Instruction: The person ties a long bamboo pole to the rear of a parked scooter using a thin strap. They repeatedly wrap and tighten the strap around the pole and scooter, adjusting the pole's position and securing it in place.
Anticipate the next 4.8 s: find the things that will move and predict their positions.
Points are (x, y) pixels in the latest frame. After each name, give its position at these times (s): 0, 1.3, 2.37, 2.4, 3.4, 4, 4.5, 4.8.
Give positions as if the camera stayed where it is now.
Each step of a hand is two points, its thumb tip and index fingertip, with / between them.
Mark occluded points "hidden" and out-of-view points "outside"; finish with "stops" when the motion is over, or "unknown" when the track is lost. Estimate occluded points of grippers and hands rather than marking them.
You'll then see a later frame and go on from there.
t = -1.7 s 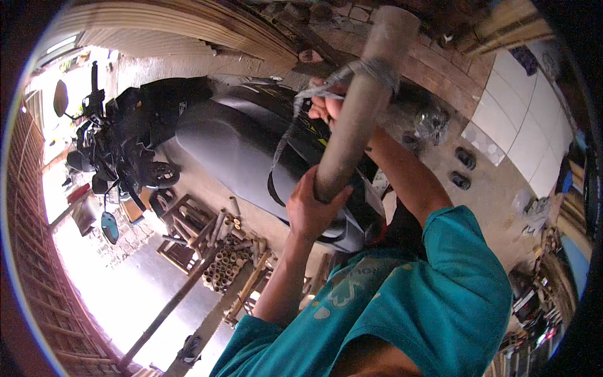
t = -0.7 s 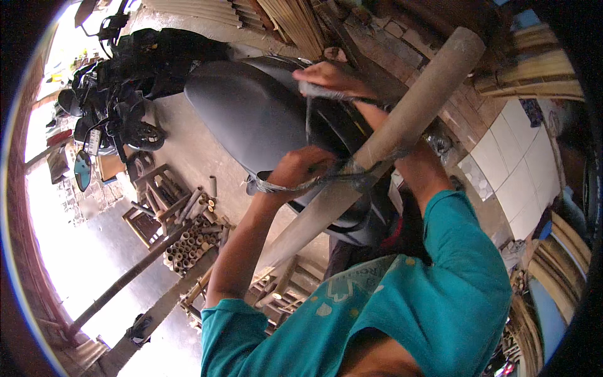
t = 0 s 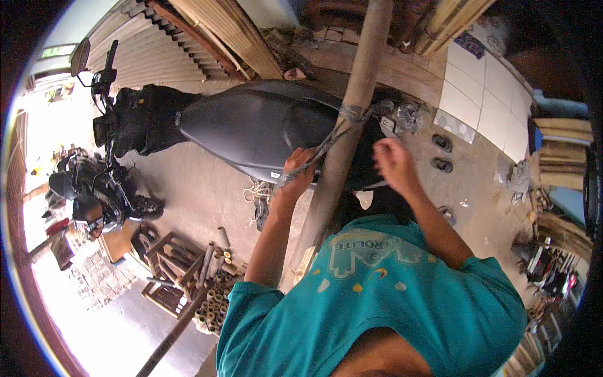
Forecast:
long bamboo pole: (341, 156) (331, 148) (336, 142) (336, 142) (353, 118) (344, 125) (344, 133) (346, 121)
thin grey rubber strap: (330, 139) (334, 136) (330, 135) (331, 135) (351, 121) (359, 144) (364, 145) (368, 143)
left hand: (317, 161)/(318, 150) (320, 163)/(333, 168) (320, 160)/(333, 165) (320, 160)/(333, 165) (312, 125)/(318, 116) (361, 104)/(337, 125) (358, 101)/(333, 123) (356, 102)/(333, 125)
right hand: (377, 151)/(378, 146) (347, 165)/(342, 148) (343, 165)/(339, 167) (343, 164)/(339, 167) (401, 143)/(397, 145) (400, 88)/(409, 113) (402, 122)/(416, 147) (406, 136)/(418, 156)

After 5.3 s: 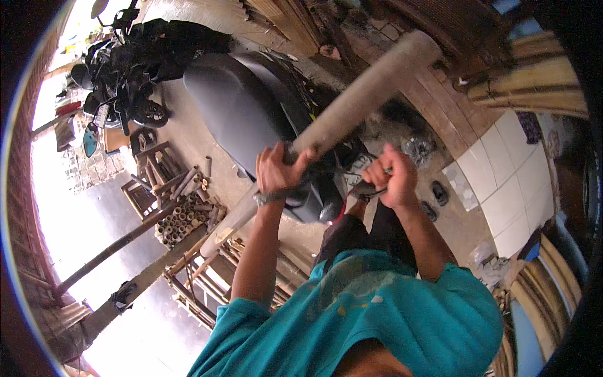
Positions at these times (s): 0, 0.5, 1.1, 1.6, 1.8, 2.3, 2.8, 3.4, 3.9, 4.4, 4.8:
long bamboo pole: (297, 153) (302, 158) (311, 150) (299, 158) (295, 158) (296, 156) (294, 159) (288, 160) (289, 160) (296, 154) (299, 152)
thin grey rubber strap: (306, 179) (298, 144) (288, 138) (291, 156) (294, 154) (304, 139) (305, 139) (303, 135) (305, 134) (312, 136) (310, 137)
left hand: (313, 153)/(286, 150) (325, 167)/(295, 150) (310, 177)/(297, 146) (313, 168)/(295, 133) (312, 173)/(297, 130) (311, 163)/(307, 120) (314, 160)/(308, 128) (315, 157)/(308, 123) (313, 157)/(310, 124) (317, 151)/(314, 118) (318, 151)/(314, 118)
right hand: (390, 144)/(393, 172) (267, 84)/(287, 98) (236, 119)/(255, 125) (380, 155)/(383, 155) (301, 189)/(305, 185) (274, 174)/(294, 169) (298, 169)/(299, 161) (276, 182)/(275, 177) (277, 181)/(298, 158) (282, 184)/(304, 156) (284, 178)/(291, 157)

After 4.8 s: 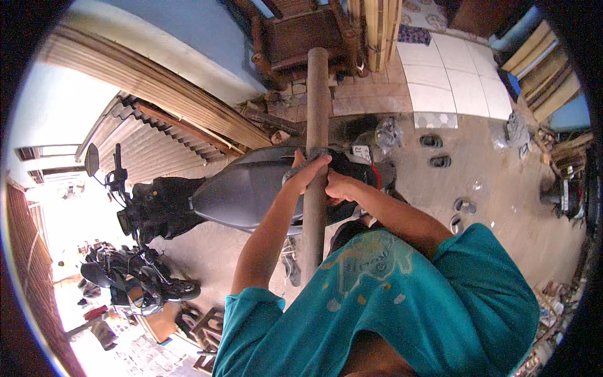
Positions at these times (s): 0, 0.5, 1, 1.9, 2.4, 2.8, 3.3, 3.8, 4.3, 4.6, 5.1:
long bamboo pole: (317, 165) (320, 177) (317, 167) (319, 170) (319, 160) (316, 159) (316, 159) (316, 159) (313, 173) stops
thin grey rubber strap: (315, 155) (321, 152) (317, 151) (318, 154) (322, 158) (309, 154) (314, 155) (315, 165) (280, 173) (287, 153) (305, 147)
left hand: (328, 159)/(308, 151) (336, 153)/(329, 149) (337, 154)/(332, 150) (329, 154)/(310, 153) (309, 159)/(307, 163) (249, 152)/(260, 159) (260, 165)/(268, 165) (261, 176)/(268, 176) (271, 149)/(261, 155) (297, 106)/(296, 98) (309, 163)/(306, 158)
right hand: (323, 189)/(316, 178) (328, 186)/(324, 183) (334, 188)/(329, 192) (338, 187)/(341, 188) (357, 149)/(360, 149) (336, 156)/(336, 163) (340, 167)/(360, 171) (348, 167)/(370, 168) (310, 178)/(330, 161) (308, 149)/(311, 142) (293, 146)/(312, 154)

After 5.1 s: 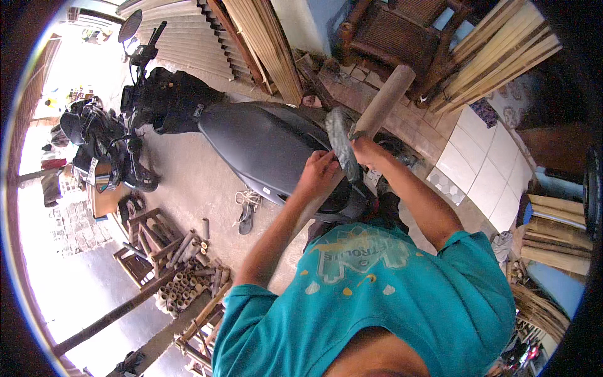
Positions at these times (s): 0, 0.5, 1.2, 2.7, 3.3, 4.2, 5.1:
thin grey rubber strap: (341, 143) (330, 155) (344, 142) (342, 158) (338, 158) hidden hidden
left hand: (334, 159)/(334, 152) (346, 155)/(348, 155) (342, 154)/(344, 155) (346, 175)/(344, 162) (332, 136)/(336, 154) (341, 180)/(329, 164) (345, 162)/(341, 151)
right hand: (333, 136)/(341, 153) (323, 143)/(335, 137) (346, 165)/(351, 156) (351, 164)/(352, 161) (344, 176)/(353, 178) (329, 166)/(334, 170) (334, 176)/(337, 176)

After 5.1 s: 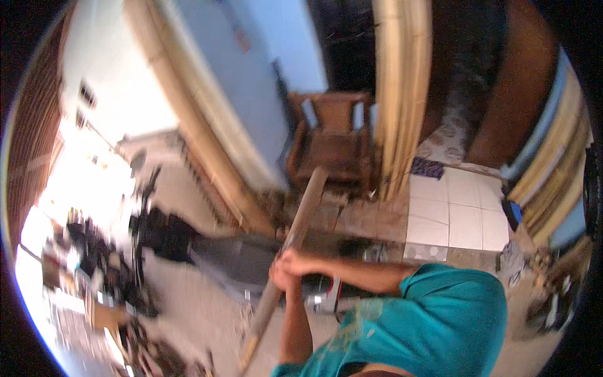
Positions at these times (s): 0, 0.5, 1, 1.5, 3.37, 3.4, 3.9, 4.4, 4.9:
long bamboo pole: (285, 262) (273, 286) (270, 287) (269, 287) (271, 284) (271, 284) (271, 284) (277, 272) (271, 274)
thin grey rubber strap: hidden (280, 245) (275, 251) (277, 253) (288, 255) (290, 256) (291, 257) (287, 257) (283, 258)
left hand: (291, 260)/(285, 253) (282, 259)/(279, 256) (282, 262)/(279, 261) (280, 259)/(282, 260) (293, 266)/(292, 268) (294, 266)/(293, 268) (295, 266)/(297, 271) (284, 265)/(280, 267) (280, 264)/(276, 260)
right hand: (278, 266)/(282, 267) (290, 252)/(290, 249) (273, 253)/(277, 251) (276, 251)/(277, 248) (275, 248)/(276, 246) (275, 247)/(276, 244) (265, 255)/(272, 248) (272, 264)/(277, 259) (296, 268)/(300, 269)

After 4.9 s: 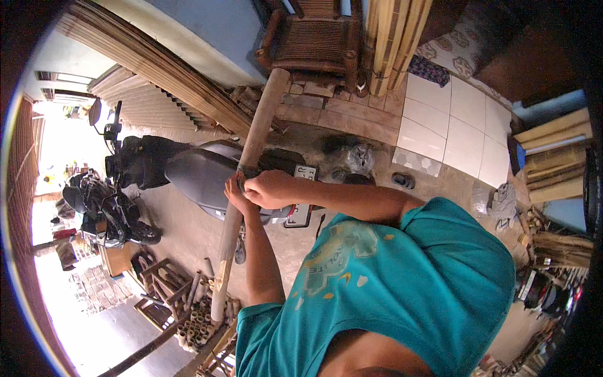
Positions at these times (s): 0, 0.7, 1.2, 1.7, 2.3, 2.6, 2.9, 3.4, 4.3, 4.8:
long bamboo pole: (239, 188) (241, 185) (253, 184) (257, 189) (260, 195) (249, 191) stops
thin grey rubber strap: (243, 176) (255, 173) (248, 200) (246, 191) (243, 180) (242, 173) (244, 176) (245, 184) (245, 171) (245, 171)
machete with wooden handle: hidden hidden hidden hidden (326, 102) (327, 72) (284, 137) (234, 189) (342, 62) (342, 50)
left hand: (245, 178)/(241, 174) (239, 178)/(236, 175) (238, 192)/(235, 197) (230, 172)/(225, 178) (234, 203)/(229, 206) (237, 194)/(233, 194) (246, 205)/(253, 212) (249, 203)/(247, 200) (360, 182)/(355, 182) (352, 142)/(334, 143)
right hand: (249, 196)/(256, 195) (378, 194)/(382, 191) (354, 116)/(357, 117) (328, 105)/(333, 105) (331, 112)/(333, 113) (346, 88)/(340, 86) (325, 140)/(314, 133) (258, 187)/(256, 179) (339, 74)/(339, 62) (341, 61)/(340, 57)

